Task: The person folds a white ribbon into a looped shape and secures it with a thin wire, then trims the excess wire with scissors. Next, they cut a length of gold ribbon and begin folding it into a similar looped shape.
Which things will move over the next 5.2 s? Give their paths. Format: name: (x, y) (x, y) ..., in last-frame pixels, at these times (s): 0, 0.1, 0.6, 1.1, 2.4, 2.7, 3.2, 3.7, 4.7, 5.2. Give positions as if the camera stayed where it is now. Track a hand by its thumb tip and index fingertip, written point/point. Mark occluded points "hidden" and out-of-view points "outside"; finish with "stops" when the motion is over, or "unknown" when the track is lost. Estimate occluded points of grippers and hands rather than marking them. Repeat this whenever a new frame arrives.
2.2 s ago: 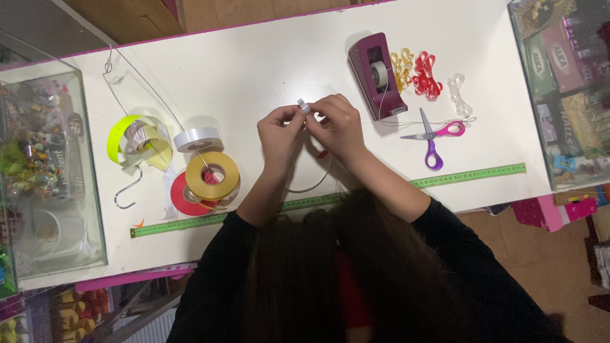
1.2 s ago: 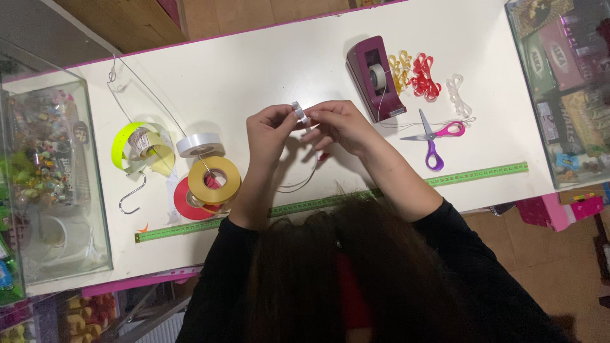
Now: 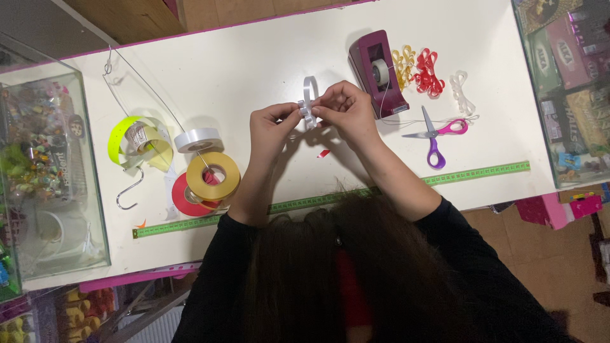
left hand: (302, 112)/(301, 106) (303, 112)/(302, 107) (311, 112)/(308, 106) (307, 111)/(304, 104) (311, 114)/(309, 108) (311, 113)/(308, 107) (315, 115)/(311, 110) (309, 114)/(307, 109) (307, 112)/(305, 105) (303, 104)/(302, 100)
right hand: (312, 109)/(322, 97) (312, 109)/(321, 98) (311, 110)/(319, 99) (314, 110)/(312, 101) (313, 107)/(326, 101) (314, 105)/(331, 101) (314, 104)/(334, 99) (312, 111)/(329, 100) (315, 103)/(328, 95) (312, 110)/(306, 104)

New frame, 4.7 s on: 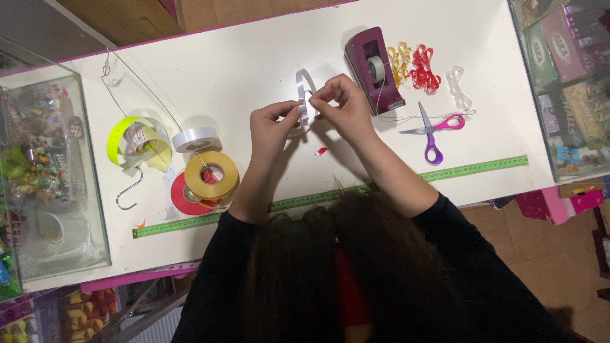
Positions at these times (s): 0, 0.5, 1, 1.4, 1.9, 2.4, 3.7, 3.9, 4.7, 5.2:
white ribbon strip: (303, 107) (300, 106) (302, 104) (302, 104) (298, 103) (319, 120) (302, 110) (300, 110) (303, 111) (305, 113)
left hand: (304, 110)/(302, 103) (299, 102)/(298, 98) (304, 105)/(305, 103) (305, 106)/(304, 103) (300, 105)/(298, 102) (317, 124)/(318, 119) (305, 109)/(303, 102) (301, 107)/(298, 100) (304, 107)/(299, 99) (306, 110)/(303, 102)
right hand: (311, 101)/(324, 93) (309, 108)/(302, 102) (306, 107)/(298, 104) (307, 107)/(298, 105) (306, 113)/(305, 107) (327, 93)/(317, 91) (303, 107)/(312, 96) (305, 106)/(312, 94) (306, 107)/(314, 97) (309, 110)/(317, 101)

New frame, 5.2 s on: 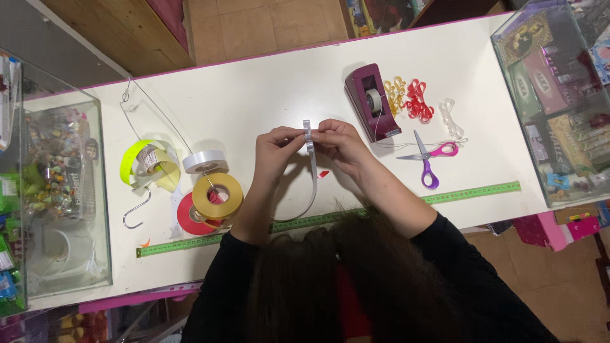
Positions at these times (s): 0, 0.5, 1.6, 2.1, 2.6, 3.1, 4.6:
left hand: (310, 136)/(307, 129) (308, 135)/(306, 129) (307, 135)/(305, 130) (316, 139)/(314, 134) (320, 141)/(319, 136) (300, 131)/(299, 127) (303, 132)/(300, 126)
right hand: (312, 136)/(319, 128) (311, 134)/(329, 125) (314, 126)/(321, 106) (317, 121)/(332, 116) (318, 119)/(335, 115) (305, 137)/(306, 127) (308, 132)/(310, 126)

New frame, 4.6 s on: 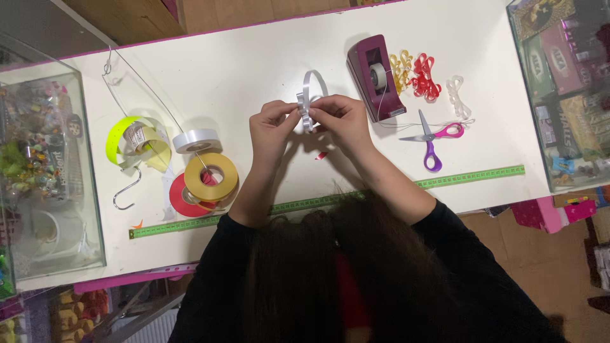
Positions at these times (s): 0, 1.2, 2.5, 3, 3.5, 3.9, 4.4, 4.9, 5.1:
white ribbon strip: (305, 111) (306, 113) (319, 132) (310, 117) (308, 116) (304, 117) (306, 115) (309, 113) (310, 112)
left hand: (302, 111)/(299, 105) (304, 115)/(302, 105) (321, 134)/(321, 128) (311, 120)/(310, 113) (309, 118)/(305, 111) (306, 116)/(303, 111) (307, 114)/(300, 108) (313, 112)/(306, 109) (311, 111)/(307, 109)

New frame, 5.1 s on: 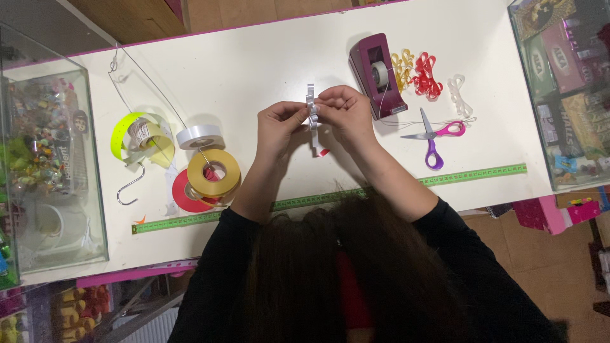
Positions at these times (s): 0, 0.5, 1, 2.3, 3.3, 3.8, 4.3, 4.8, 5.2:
white ribbon strip: (312, 109) (312, 110) (314, 109) (309, 110) (379, 109) stops
left hand: (313, 107)/(308, 105) (315, 108)/(311, 104) (312, 108)/(310, 102) (309, 110)/(308, 105) (381, 108)/(380, 103) (374, 104)/(374, 98) (376, 105)/(377, 100) stops
right hand: (313, 107)/(321, 95) (312, 107)/(322, 96) (314, 105)/(333, 102) (316, 103)/(330, 97) (394, 103)/(396, 106) (406, 113)/(405, 119) (408, 112)/(406, 115) (398, 118)/(398, 122) (394, 115)/(395, 120)

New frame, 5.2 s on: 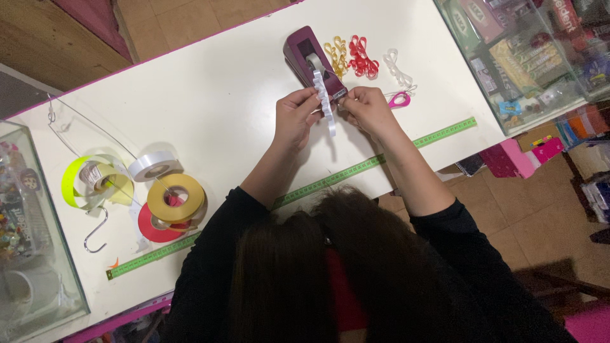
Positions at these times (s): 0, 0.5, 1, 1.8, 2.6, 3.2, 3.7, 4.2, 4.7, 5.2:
white ribbon strip: (323, 96) (318, 101) (289, 112) (256, 110) (262, 115) (266, 116) (271, 118) (270, 116) (265, 115) (256, 108)
left hand: (321, 95)/(321, 90) (316, 102)/(316, 94) (290, 112)/(287, 103) (255, 110)/(251, 103) (262, 116)/(260, 109) (266, 118)/(263, 112) (265, 119)/(265, 112) (268, 119)/(266, 111) (265, 114)/(267, 109) (256, 109)/(255, 105)
right hand: (339, 100)/(341, 104) (335, 115)/(334, 117) (305, 112)/(300, 101) (282, 99)/(281, 102) (274, 107)/(272, 109) (270, 115)/(271, 111) (276, 115)/(277, 110) (277, 115)/(276, 109) (276, 105)/(275, 108) (263, 102)/(267, 94)

